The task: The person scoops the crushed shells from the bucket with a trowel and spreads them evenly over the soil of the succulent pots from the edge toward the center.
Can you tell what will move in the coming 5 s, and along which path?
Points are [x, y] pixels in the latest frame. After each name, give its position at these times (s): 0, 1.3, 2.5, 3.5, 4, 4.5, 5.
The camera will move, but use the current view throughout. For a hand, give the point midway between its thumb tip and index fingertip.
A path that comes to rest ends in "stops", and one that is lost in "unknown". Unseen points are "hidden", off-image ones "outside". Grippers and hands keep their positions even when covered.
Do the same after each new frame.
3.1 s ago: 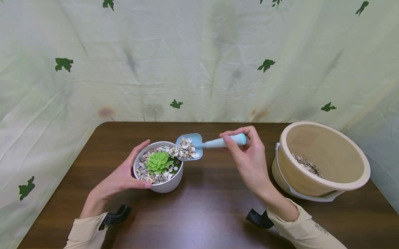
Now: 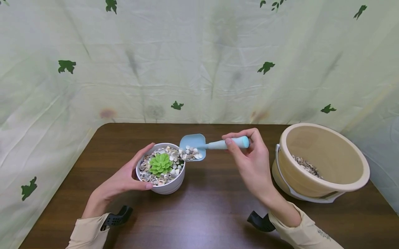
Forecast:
right hand: [225, 140] [220, 140] [220, 140] [220, 143] [220, 145] [216, 147] [213, 151]

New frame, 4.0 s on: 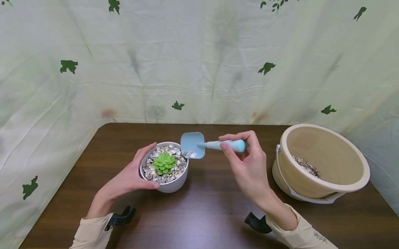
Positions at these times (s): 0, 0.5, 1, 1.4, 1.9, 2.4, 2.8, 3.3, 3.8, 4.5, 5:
light blue trowel: [206, 145] [204, 144] [203, 145] [202, 147] [209, 141] [226, 137] [251, 130] [282, 123] [319, 114] [333, 134] [316, 157]
right hand: [221, 144] [217, 147] [214, 151] [214, 155] [228, 141] [253, 129] [281, 122] [323, 111] [371, 98] [357, 104] [318, 126]

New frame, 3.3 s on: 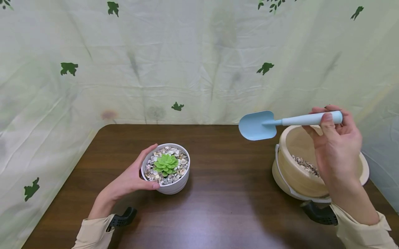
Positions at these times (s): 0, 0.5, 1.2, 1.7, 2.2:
light blue trowel: [281, 122] [317, 114] [332, 133] [315, 156] hidden
right hand: [321, 110] [368, 97] [355, 103] [317, 125] unknown

